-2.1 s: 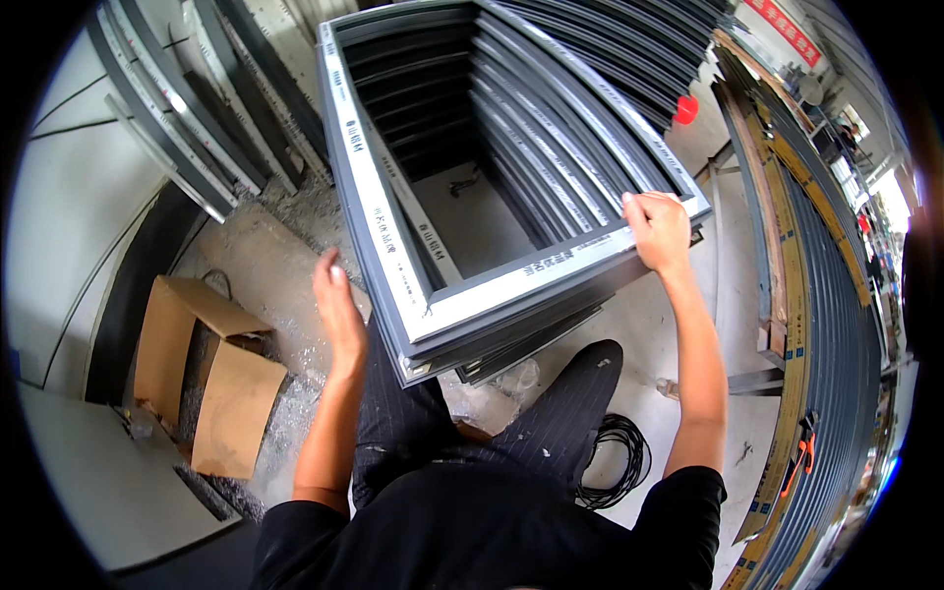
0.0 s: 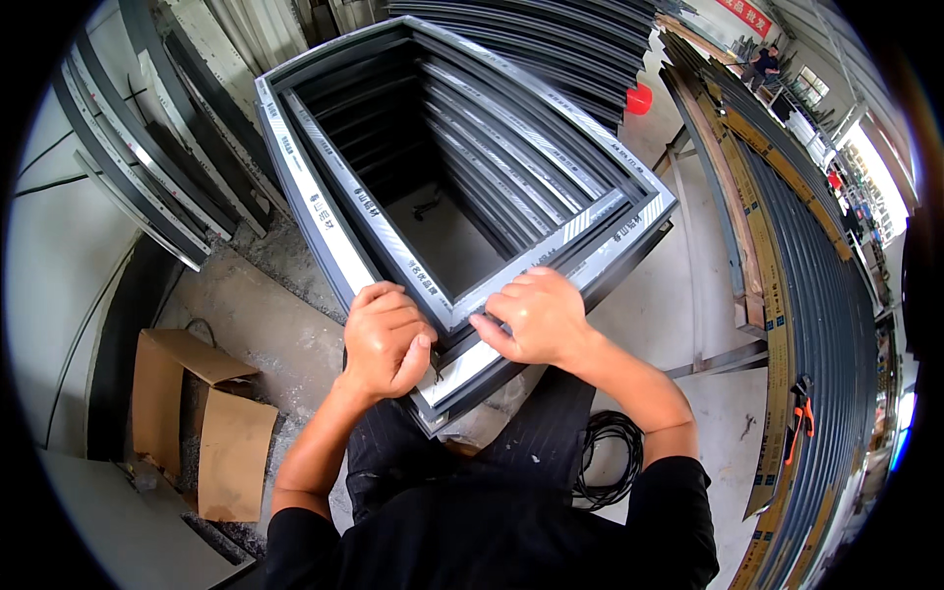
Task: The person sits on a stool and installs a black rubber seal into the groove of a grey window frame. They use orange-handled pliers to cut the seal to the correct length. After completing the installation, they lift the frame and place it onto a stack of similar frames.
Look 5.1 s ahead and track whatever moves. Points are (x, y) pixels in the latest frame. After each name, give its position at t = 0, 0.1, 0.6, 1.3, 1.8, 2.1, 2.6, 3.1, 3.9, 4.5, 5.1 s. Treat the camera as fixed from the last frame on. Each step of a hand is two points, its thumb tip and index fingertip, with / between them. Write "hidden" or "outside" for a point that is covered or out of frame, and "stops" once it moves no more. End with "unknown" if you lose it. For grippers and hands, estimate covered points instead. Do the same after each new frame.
grey window frame: (450, 199) (450, 195) (470, 165) (474, 206) (449, 202) (436, 194) (376, 206) (387, 166) (419, 166) stops
left hand: (427, 334)/(425, 336) (413, 304)/(420, 310) (483, 271)/(482, 263) (445, 351)/(450, 342) (263, 291)/(268, 261) (369, 332)/(362, 305) (173, 269)/(171, 257) (222, 304)/(228, 293) (208, 307)/(221, 298) (289, 388)/(293, 387) (293, 449)/(304, 446)
right hand: (478, 317)/(508, 319) (488, 305)/(516, 308) (545, 245)/(561, 252) (527, 314)/(549, 326) (485, 311)/(509, 280) (565, 278)/(588, 281) (320, 408)/(345, 346) (363, 273)/(401, 282) (432, 354)/(443, 336) (570, 460)/(568, 461) (561, 468)/(563, 470)

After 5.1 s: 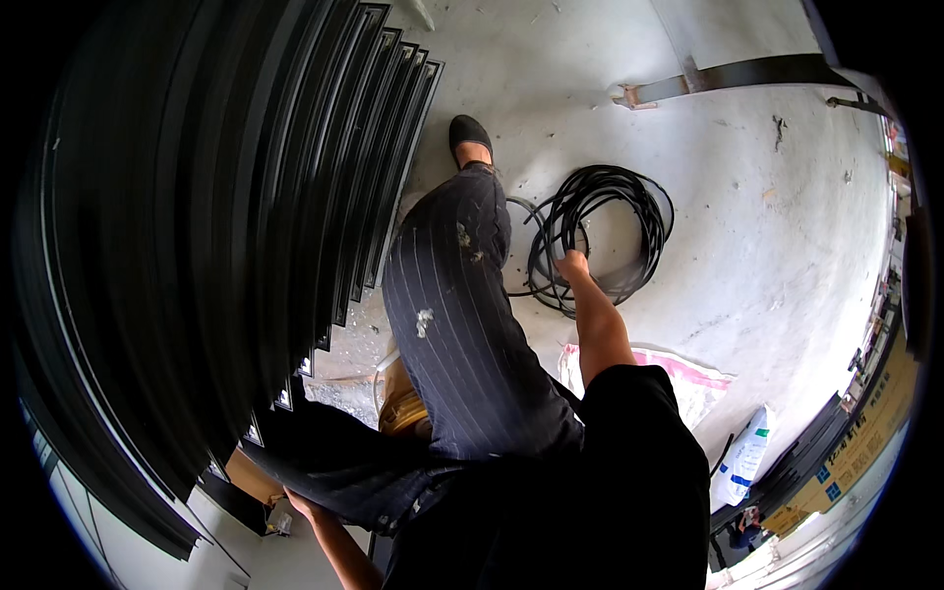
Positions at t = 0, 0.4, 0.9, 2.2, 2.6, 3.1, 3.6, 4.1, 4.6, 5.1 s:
black rubber seal: (597, 239) (601, 240) (552, 393) outside hidden hidden (286, 582) outside outside outside
orange-handled pliers: hidden hidden hidden hidden hidden hidden hidden (330, 581) (337, 541) (341, 540)
left hand: (283, 475)/(291, 455) (293, 488)/(287, 484) (379, 506)/(360, 511) (418, 553)/(398, 536) outside (184, 530)/(178, 510) outside (259, 545)/(278, 536) (319, 535)/(313, 531) (321, 534)/(314, 529)
right hand: (560, 260)/(564, 258) (587, 219)/(596, 214) (478, 234)/(480, 208) outside/(429, 585) outside unknown

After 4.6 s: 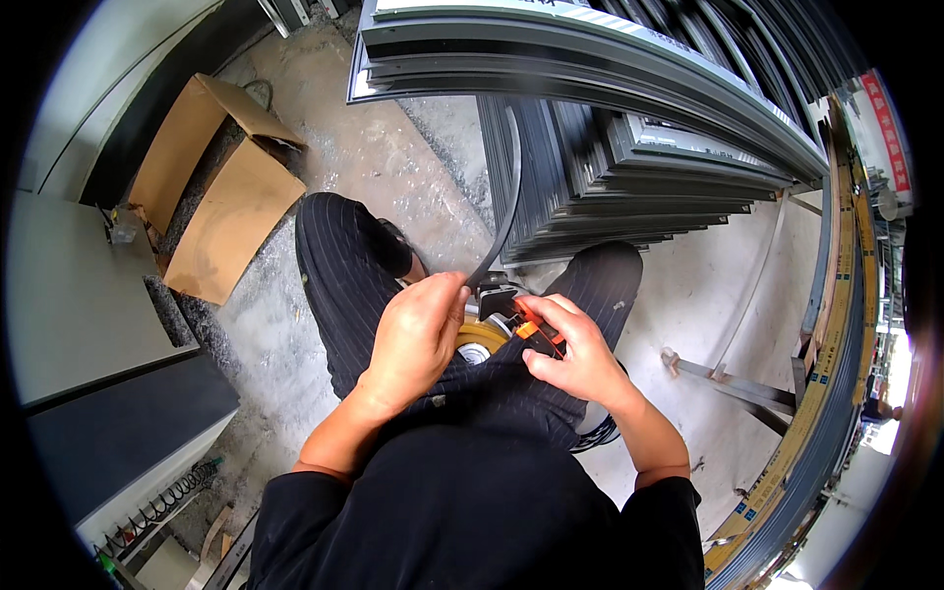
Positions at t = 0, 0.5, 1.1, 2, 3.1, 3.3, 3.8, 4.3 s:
grey window frame: (590, 44) (590, 44) (590, 44) (590, 44) (590, 44) (590, 44) (597, 0) (611, 28)
black rubber seal: (484, 268) (489, 277) (472, 287) (484, 290) (474, 291) (388, 327) (430, 203) (442, 257)
orange-handled pliers: (524, 320) (518, 326) (506, 379) (501, 335) (544, 412) stops
left hand: (466, 297)/(464, 287) (466, 299)/(469, 287) (450, 305)/(447, 297) (456, 316)/(453, 315) (467, 315)/(477, 292) (316, 315)/(358, 275) (354, 45)/(380, 47) (370, 102)/(414, 92)
right hand: (532, 356)/(522, 300) (527, 362)/(514, 326) (519, 398)/(486, 367) (493, 357)/(500, 318) (479, 376)/(493, 322) (444, 354)/(447, 310) (493, 289)/(497, 262) (502, 322)/(517, 280)

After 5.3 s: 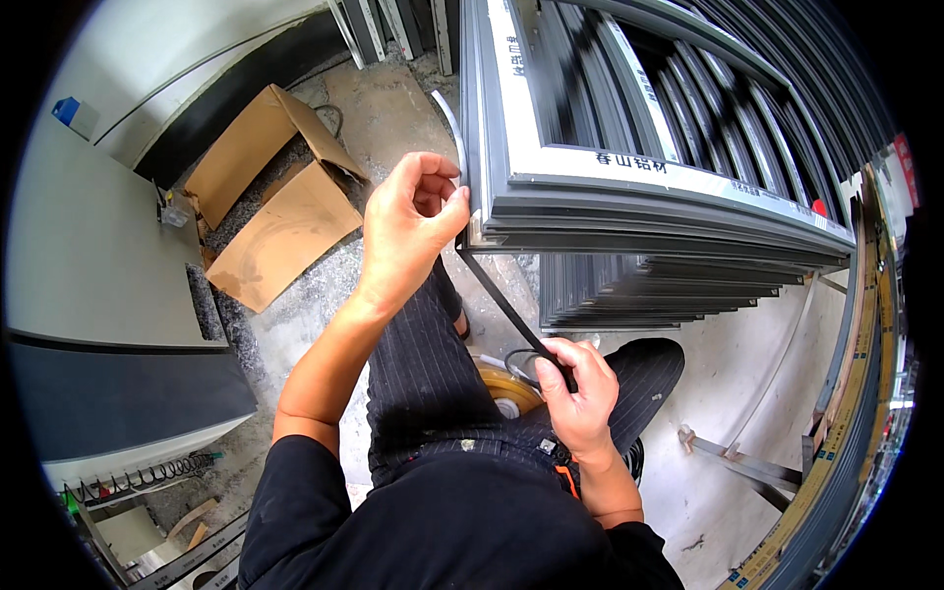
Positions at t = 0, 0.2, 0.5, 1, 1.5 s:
left hand: (466, 194)/(452, 178) (471, 199)/(453, 175) (473, 192)/(462, 186) (477, 213)/(477, 232) (473, 164)/(468, 191)
right hand: (536, 364)/(546, 343) (536, 373)/(533, 364) (533, 374)/(524, 369) (524, 374)/(520, 366) (524, 371)/(523, 360)

